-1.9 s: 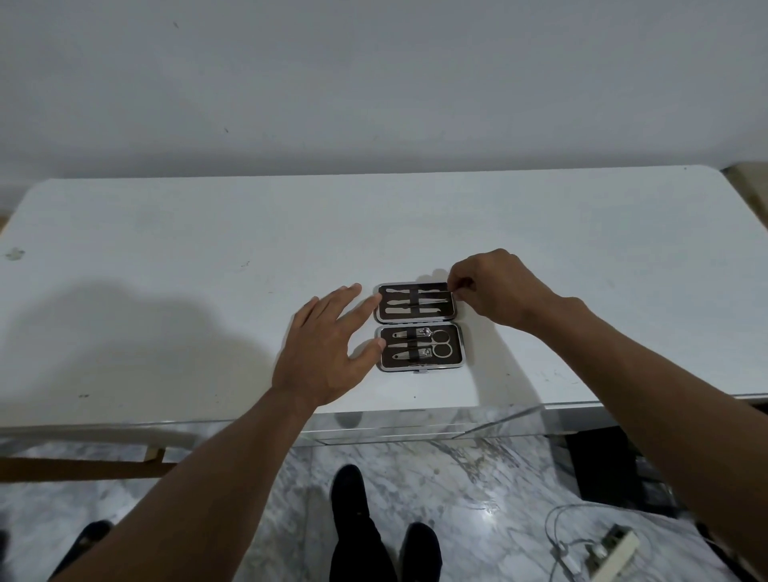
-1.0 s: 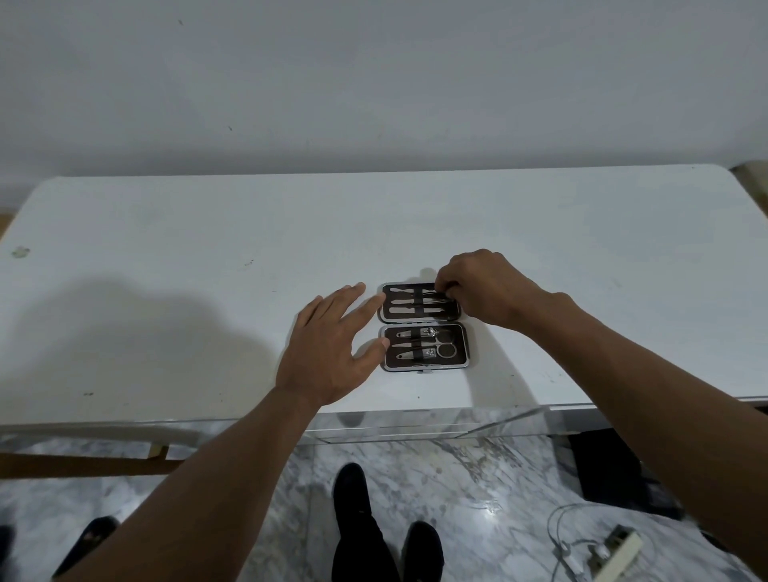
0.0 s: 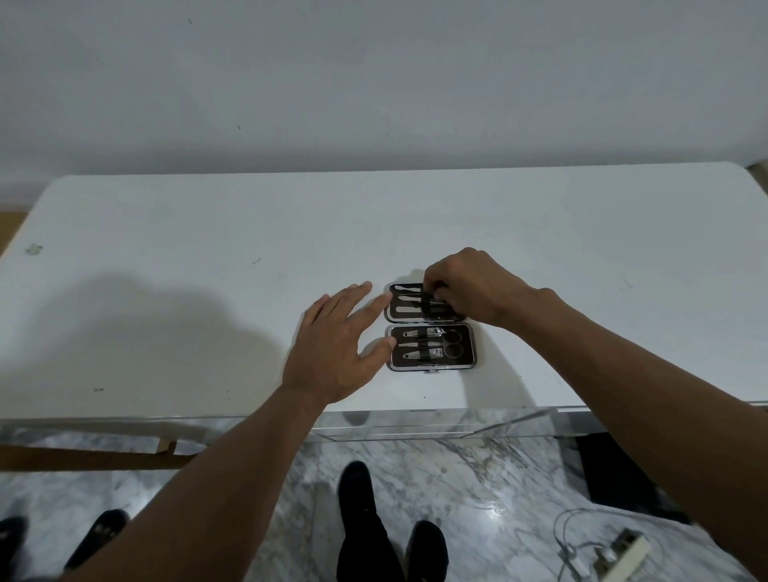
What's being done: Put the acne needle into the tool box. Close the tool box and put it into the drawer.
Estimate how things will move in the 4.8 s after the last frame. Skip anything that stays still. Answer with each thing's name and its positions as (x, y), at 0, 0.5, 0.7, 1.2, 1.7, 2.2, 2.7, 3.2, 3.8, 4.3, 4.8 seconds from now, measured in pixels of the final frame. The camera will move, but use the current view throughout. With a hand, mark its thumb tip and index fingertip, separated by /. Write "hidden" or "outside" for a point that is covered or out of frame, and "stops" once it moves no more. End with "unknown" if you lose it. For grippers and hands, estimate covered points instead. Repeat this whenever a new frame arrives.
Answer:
left hand: (386, 335)/(383, 291) (387, 335)/(384, 290) (387, 334)/(382, 290) (392, 328)/(382, 293) (386, 325)/(380, 329) (389, 326)/(383, 292) (384, 326)/(397, 313) (399, 341)/(388, 315) (396, 346)/(388, 324) (395, 348)/(385, 320) (384, 452)/(381, 431)
right hand: (446, 287)/(431, 295) (463, 290)/(460, 273) (467, 342)/(474, 298) (471, 348)/(476, 335) (470, 343)/(451, 324) (475, 344)/(459, 312) (457, 315)/(461, 309) (455, 341)/(462, 322) (462, 345)/(461, 336) (462, 360)/(471, 325) (455, 459)/(461, 425)

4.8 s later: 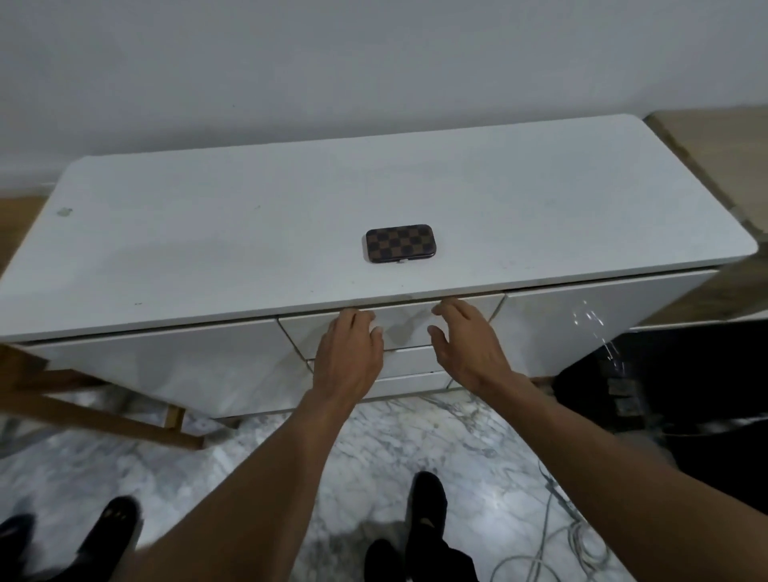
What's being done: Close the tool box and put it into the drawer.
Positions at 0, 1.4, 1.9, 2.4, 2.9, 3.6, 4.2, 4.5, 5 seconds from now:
brown checkered manicure tool case: (401, 244) (401, 244) (401, 244) (401, 244) (399, 242) (402, 252) (407, 311) (402, 336) (408, 376)
white cabinet drawer: (394, 328) (408, 401) (401, 416) stops
left hand: (375, 327)/(372, 317) (393, 475)/(359, 423) (396, 496)/(365, 442) (361, 326)/(339, 289) (351, 269)/(337, 240) (351, 269)/(336, 246) (351, 278)/(334, 248) stops
right hand: (430, 326)/(434, 306) (448, 458)/(460, 409) (456, 485)/(466, 433) (406, 323)/(415, 302) (392, 263)/(399, 229) (392, 268)/(399, 240) (397, 329)/(404, 296) (395, 359)/(399, 320) (403, 393)/(408, 363)

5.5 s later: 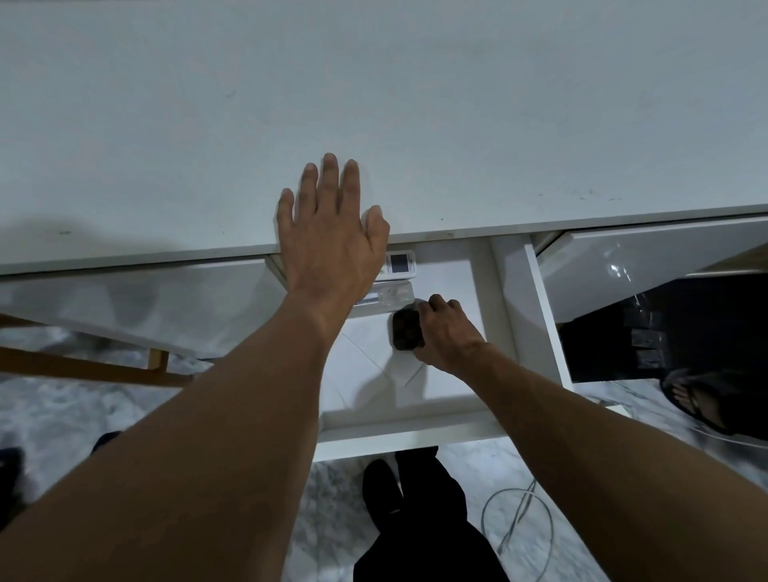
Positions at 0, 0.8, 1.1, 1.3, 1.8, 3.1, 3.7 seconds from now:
brown checkered manicure tool case: (425, 328) (428, 334) (432, 342) (432, 342) (432, 342) hidden hidden
white cabinet drawer: (420, 395) (420, 395) (420, 395) (420, 395) (443, 392) (419, 274) (422, 274)
left hand: (368, 207)/(344, 166) (369, 207)/(346, 165) (404, 345)/(380, 296) (410, 458)/(380, 396) (422, 506)/(380, 439) (393, 291)/(362, 247) (404, 285)/(365, 246)
right hand: (419, 352)/(423, 314) (450, 337)/(460, 314) (481, 380)/(482, 349) (496, 454)/(502, 399) (506, 498)/(522, 419) (441, 289)/(478, 233) (440, 300)/(480, 235)

